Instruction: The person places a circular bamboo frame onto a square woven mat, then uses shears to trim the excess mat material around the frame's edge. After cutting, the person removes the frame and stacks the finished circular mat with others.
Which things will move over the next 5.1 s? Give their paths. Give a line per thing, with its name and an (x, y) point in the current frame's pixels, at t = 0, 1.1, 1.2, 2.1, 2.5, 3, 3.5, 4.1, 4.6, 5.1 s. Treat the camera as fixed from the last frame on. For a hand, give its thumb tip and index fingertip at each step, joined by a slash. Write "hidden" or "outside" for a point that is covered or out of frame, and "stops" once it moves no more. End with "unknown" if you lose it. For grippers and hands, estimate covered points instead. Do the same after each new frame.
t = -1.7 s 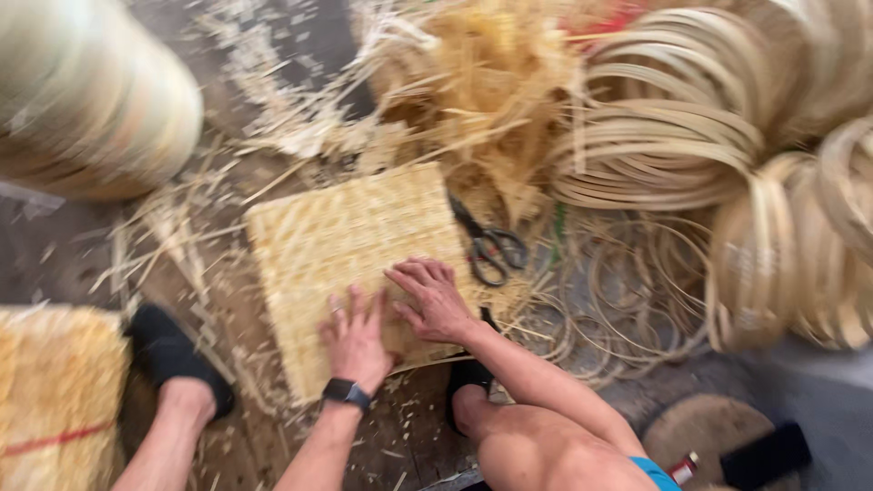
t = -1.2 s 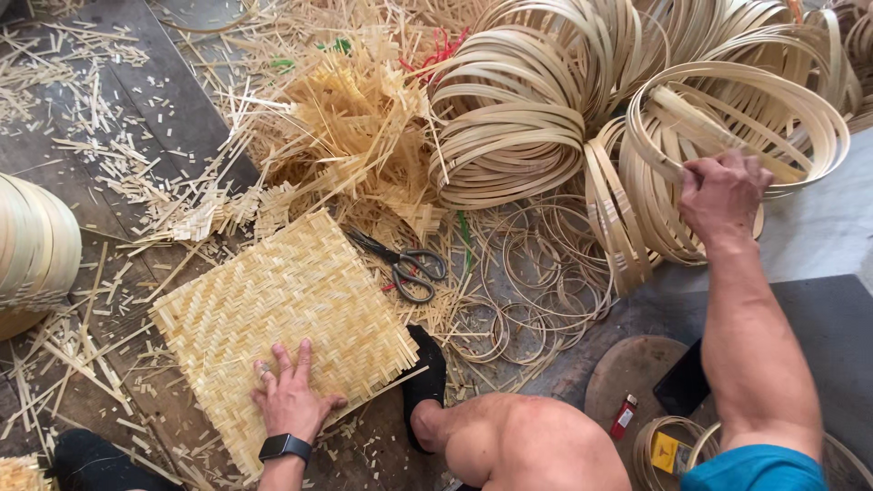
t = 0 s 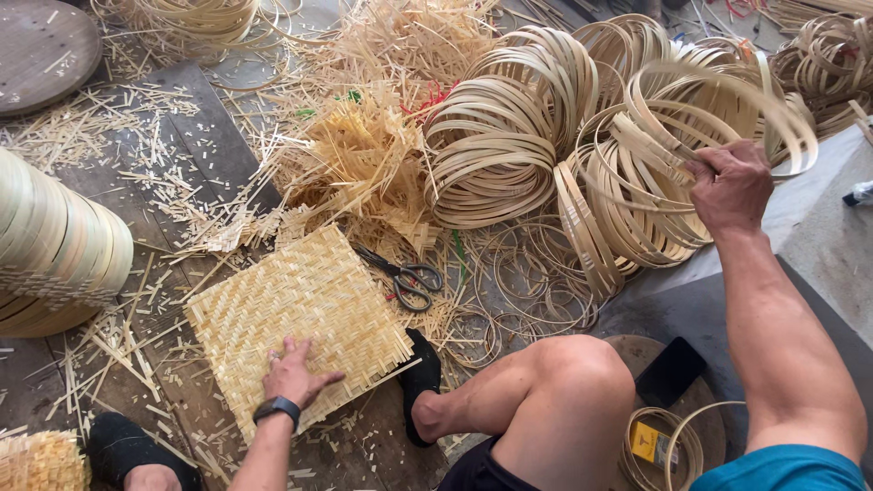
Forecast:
thin bamboo hoop: (720, 123) (264, 264) (283, 264) (310, 325) (298, 301) (270, 325) (286, 350) (296, 346) (317, 335) (316, 333)
small bunch of bamboo hoops: (712, 134) (669, 158) (661, 169) (649, 152) stops
left hand: (347, 372)/(307, 334) (160, 332)/(185, 339) (172, 330)/(198, 338) (201, 304)/(213, 335) (188, 336)/(212, 358) (186, 373)/(206, 366) (237, 401)/(222, 395) (240, 395)/(227, 391) (260, 375)/(254, 374) (261, 344)/(241, 337)
right hand: (693, 165)/(696, 162) (638, 176)/(641, 182) (608, 198)/(625, 168) (386, 230)/(374, 236) (405, 208)/(416, 237) (368, 276)/(364, 264) (361, 306)/(363, 294) (369, 306)/(374, 297) (384, 294)/(388, 286) (371, 299)/(368, 276)

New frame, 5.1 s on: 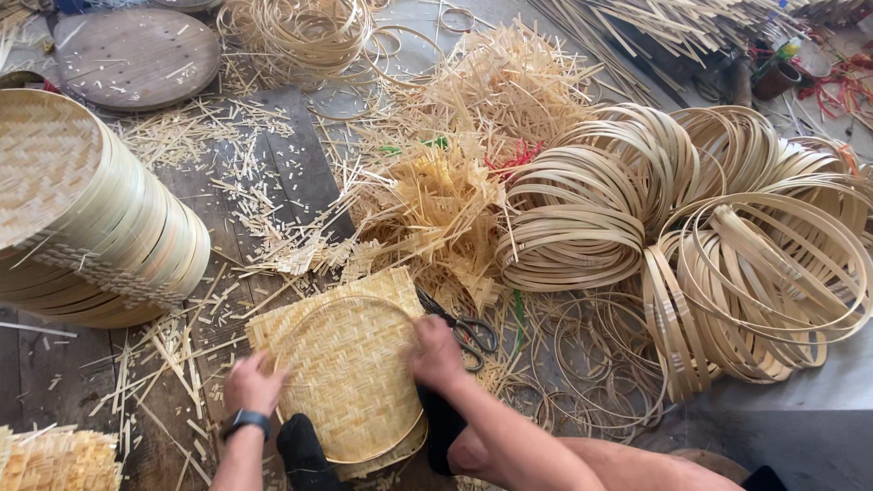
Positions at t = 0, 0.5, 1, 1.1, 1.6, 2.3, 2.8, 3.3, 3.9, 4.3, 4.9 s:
square woven bamboo mat: (348, 372) (348, 372) (371, 369) (370, 371) (370, 376) (358, 387) (346, 385) (350, 371) (347, 387) (346, 381) (358, 395)
thin bamboo hoop: (351, 379) (373, 369) (370, 367) (369, 367) (369, 374) (358, 389) (346, 388) (350, 372) (350, 390) (353, 385) (361, 399)
left hand: (285, 369)/(266, 357) (349, 304)/(351, 296) (356, 294)/(351, 310) (356, 296)/(353, 307) (353, 299)/(348, 316) (296, 337)/(291, 354) (250, 382)/(246, 391) (248, 382)/(265, 378) (271, 391)/(258, 397) (327, 408)/(287, 373) (330, 407)/(299, 377)
right hand: (411, 349)/(412, 324) (363, 428)/(350, 404) (371, 297)/(377, 312) (370, 296)/(372, 308) (398, 300)/(407, 319) (401, 308)/(408, 319) (442, 326)/(456, 327) (427, 311)/(418, 328) (406, 351)/(416, 330) (374, 391)/(380, 333) (457, 349)/(468, 324)

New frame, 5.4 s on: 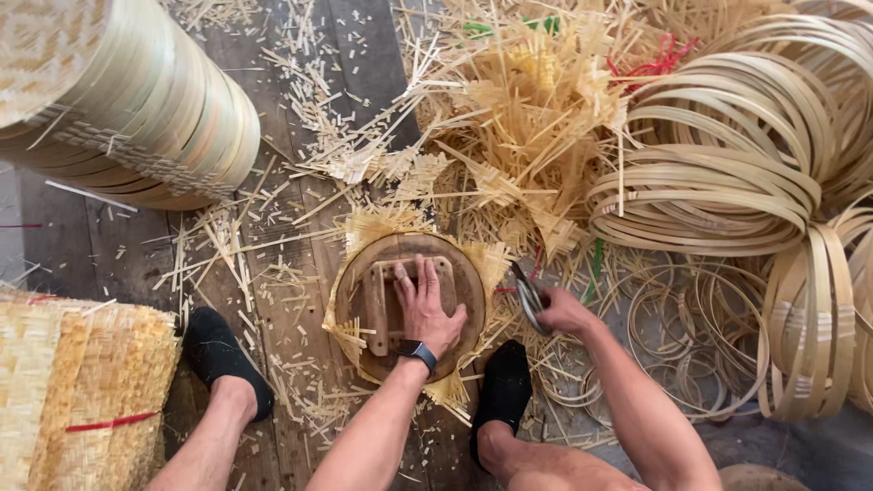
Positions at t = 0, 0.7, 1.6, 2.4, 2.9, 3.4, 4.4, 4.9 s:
black metal shears: (528, 296) (498, 280) (499, 276) (502, 273) (494, 269) (478, 269) (479, 260) (486, 274)
left hand: (462, 306)/(424, 256) (456, 296)/(408, 268) (462, 316)/(422, 275) (448, 355)/(439, 298) (435, 370)/(444, 311) (462, 314)/(410, 269) (438, 358)/(433, 288) (453, 297)/(392, 280)
right hand: (533, 320)/(533, 310) (498, 295)/(524, 290) (499, 288)/(522, 278) (526, 277)/(530, 265) (504, 267)/(521, 265) (502, 267)/(506, 244) (491, 275)/(508, 271) (488, 287)/(515, 266)

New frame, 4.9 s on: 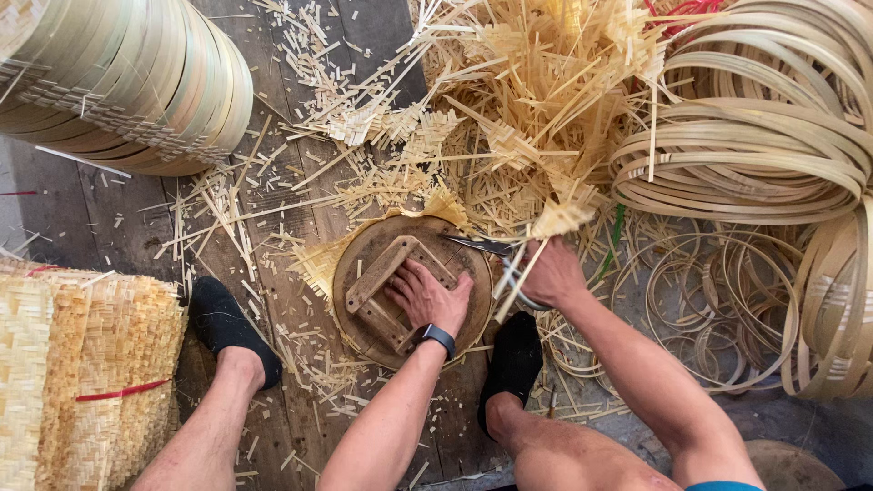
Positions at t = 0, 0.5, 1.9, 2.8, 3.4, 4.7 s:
black metal shears: (503, 251) (496, 249) (487, 243) (505, 248) (478, 242) (537, 225)
left hand: (468, 275)/(404, 256) (472, 303)/(422, 263) (440, 353)/(444, 288) (464, 318)/(418, 259) (454, 343)/(431, 272) (428, 271)/(426, 252)
right hand: (505, 264)/(534, 243) (500, 264)/(525, 252) (502, 248)/(520, 247) (509, 262)/(535, 253) (500, 256)/(507, 236) (534, 250)/(554, 246)

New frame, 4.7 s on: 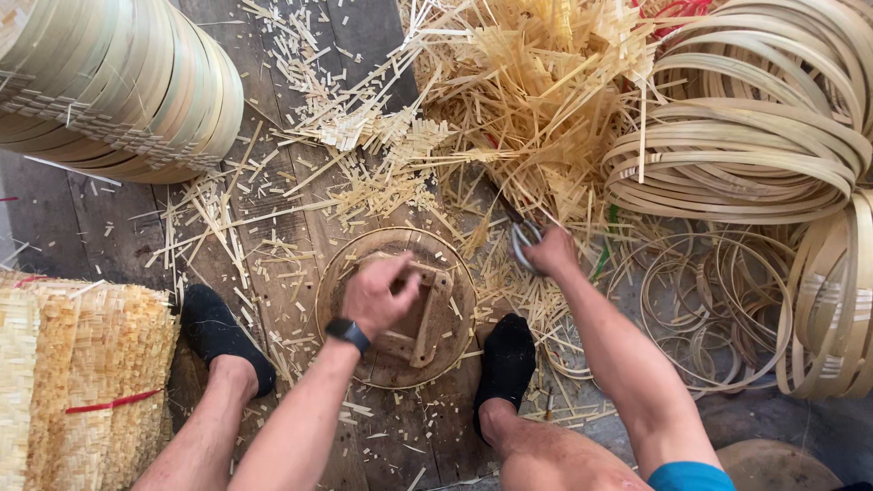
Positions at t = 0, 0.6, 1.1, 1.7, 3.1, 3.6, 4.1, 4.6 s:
square woven bamboo mat: hidden hidden hidden hidden (380, 259) (292, 245) (376, 278) (391, 230)
thin bamboo hoop: (396, 308) (403, 304) (393, 309) (386, 313) (376, 273) (289, 248) (374, 280) (389, 233)
round wooden mold with handle frame: (396, 308) (405, 303) (392, 309) (380, 316) (364, 320) (422, 328) (373, 334) (318, 340)
black metal shears: (518, 225) (508, 245) stops
left hand: (412, 276)/(409, 256) (427, 228)/(412, 229) (327, 276)/(323, 277) (320, 333)/(319, 338) (329, 354)/(323, 298) (165, 266)/(209, 294) (283, 237)/(272, 256) (399, 325)/(407, 306)
right hand: (516, 250)/(536, 246) (469, 277)/(474, 281) (502, 267)/(518, 256) (459, 313)/(459, 303) (410, 262)/(405, 253) (486, 271)/(457, 262) (481, 306)/(470, 301) (473, 320)/(478, 323)

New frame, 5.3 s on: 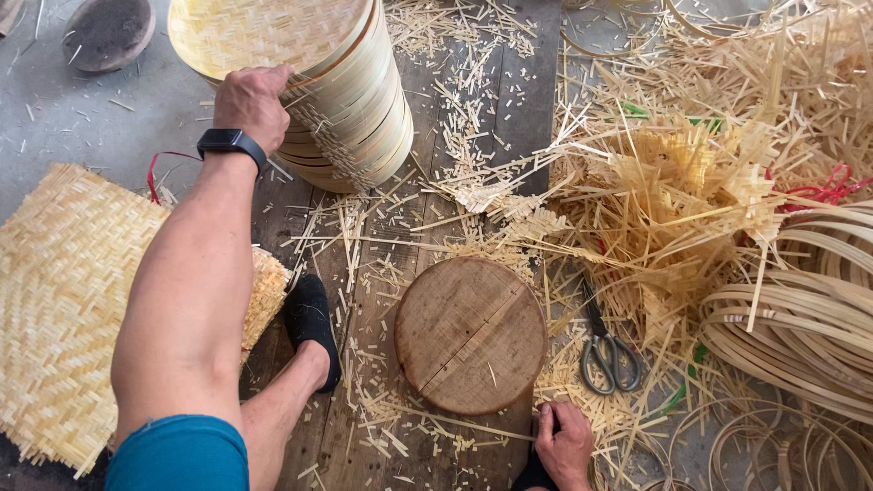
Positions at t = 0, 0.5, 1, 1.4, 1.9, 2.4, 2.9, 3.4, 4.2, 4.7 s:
square woven bamboo mat: (270, 16) (275, 23) (306, 45) hidden hidden hidden hidden hidden hidden hidden
thin bamboo hoop: (270, 16) (275, 23) (306, 45) hidden hidden hidden hidden hidden hidden hidden
square woven bamboo mat: (75, 314) (75, 314) (97, 297) (208, 306) (476, 337) (471, 329) (513, 353) (476, 330) (475, 322) (475, 322)
left hand: (271, 80)/(289, 65) (280, 105)/(279, 60) (198, 344)/(132, 299) (281, 364)/(260, 314) (460, 407)/(462, 380) (404, 328)/(393, 328) (491, 420)/(491, 417) (409, 332)/(399, 323) (486, 393)/(471, 318) (490, 386)/(465, 321)
right hand: (546, 407)/(548, 409) (550, 407)/(551, 409) (562, 401)/(561, 402) (564, 381)/(566, 378) (542, 355)/(547, 344) (540, 348)/(578, 331) (471, 378)/(477, 338) (473, 377)/(477, 337) outside outside

